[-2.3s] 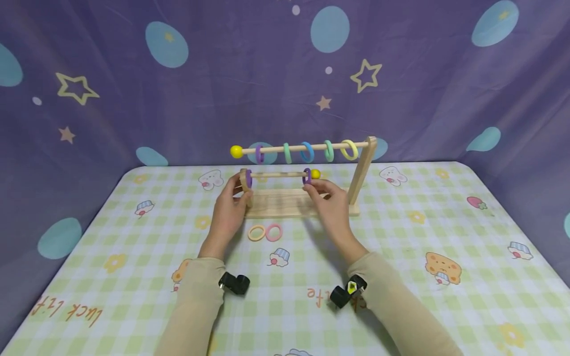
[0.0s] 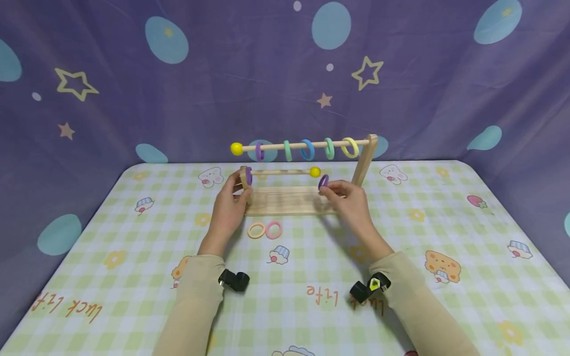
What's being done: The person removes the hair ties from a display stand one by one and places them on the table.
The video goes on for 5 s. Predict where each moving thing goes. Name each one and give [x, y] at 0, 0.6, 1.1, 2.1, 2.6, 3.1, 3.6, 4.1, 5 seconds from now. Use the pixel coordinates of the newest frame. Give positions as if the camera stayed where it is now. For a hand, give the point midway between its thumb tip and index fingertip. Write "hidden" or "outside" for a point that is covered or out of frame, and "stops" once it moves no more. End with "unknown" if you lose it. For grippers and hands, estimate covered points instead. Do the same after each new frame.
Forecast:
purple hair tie: [323, 182] [315, 190] [307, 199] [296, 213] [296, 218] [294, 222] [294, 223] [293, 225] [289, 231]
right hand: [312, 188] [306, 197] [299, 205] [291, 219] [290, 222] [290, 227] [287, 232] [286, 233] [286, 228]

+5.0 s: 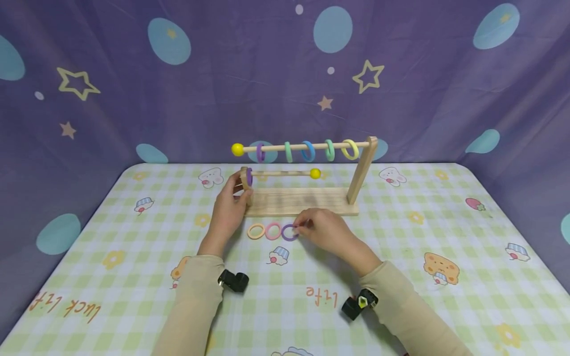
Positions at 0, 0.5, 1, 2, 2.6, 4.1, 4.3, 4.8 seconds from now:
right hand: [285, 229] [283, 223] [279, 215] [260, 200] [251, 194] [240, 186] [243, 186] [249, 186]

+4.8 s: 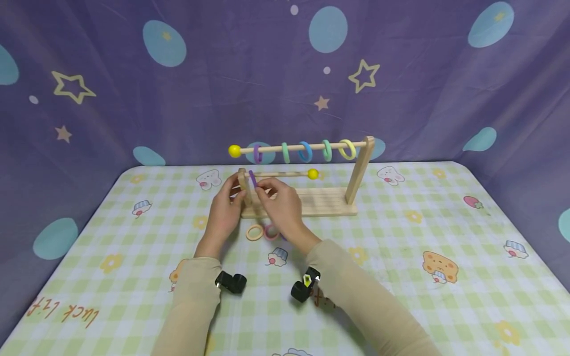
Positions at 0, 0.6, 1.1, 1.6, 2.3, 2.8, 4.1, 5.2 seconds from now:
purple hair tie: [253, 179] [259, 178] [271, 179] [279, 177] [290, 176] [298, 176] [312, 174] [320, 174]
right hand: [247, 188] [251, 186] [263, 187] [271, 185] [281, 184] [289, 183] [303, 182] [310, 183]

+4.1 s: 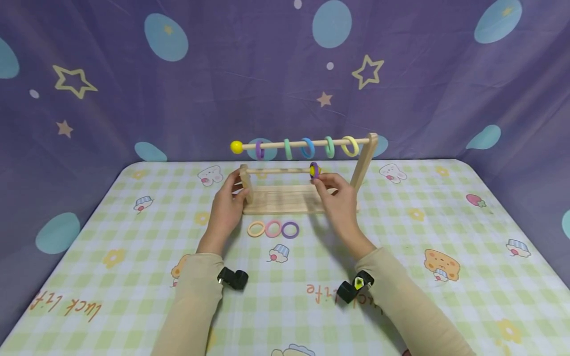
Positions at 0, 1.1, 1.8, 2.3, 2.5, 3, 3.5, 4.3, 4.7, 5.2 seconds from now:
purple hair tie: [314, 171] [322, 172] [322, 180] [321, 185] [322, 186] [321, 190] [318, 197] [314, 209] [314, 215] [311, 220]
right hand: [305, 179] [312, 180] [314, 188] [314, 193] [315, 195] [315, 197] [313, 204] [311, 216] [310, 220] [309, 227]

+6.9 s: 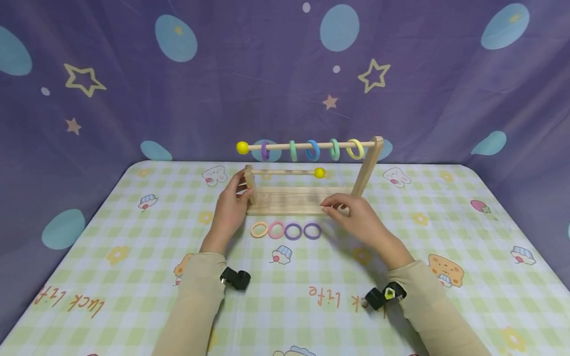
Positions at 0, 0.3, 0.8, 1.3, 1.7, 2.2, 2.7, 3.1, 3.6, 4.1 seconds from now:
right hand: [313, 208] [318, 199] [328, 191] [338, 183] [351, 175] [365, 168] [371, 168] [370, 169] [361, 171] [354, 172]

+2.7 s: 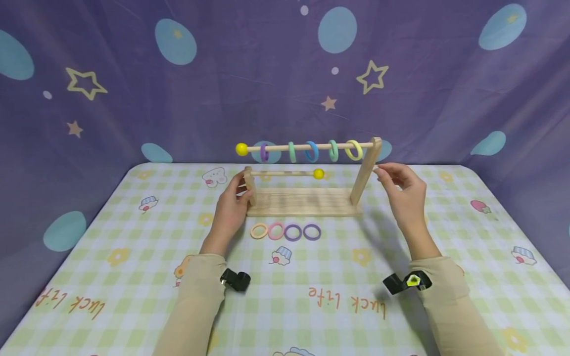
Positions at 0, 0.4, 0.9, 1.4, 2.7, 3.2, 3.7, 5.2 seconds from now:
left hand: [240, 179] [240, 180] [240, 179] [240, 179] [239, 177] [233, 167] [238, 164] [257, 160]
right hand: [369, 168] [369, 169] [360, 172] [353, 173] stops

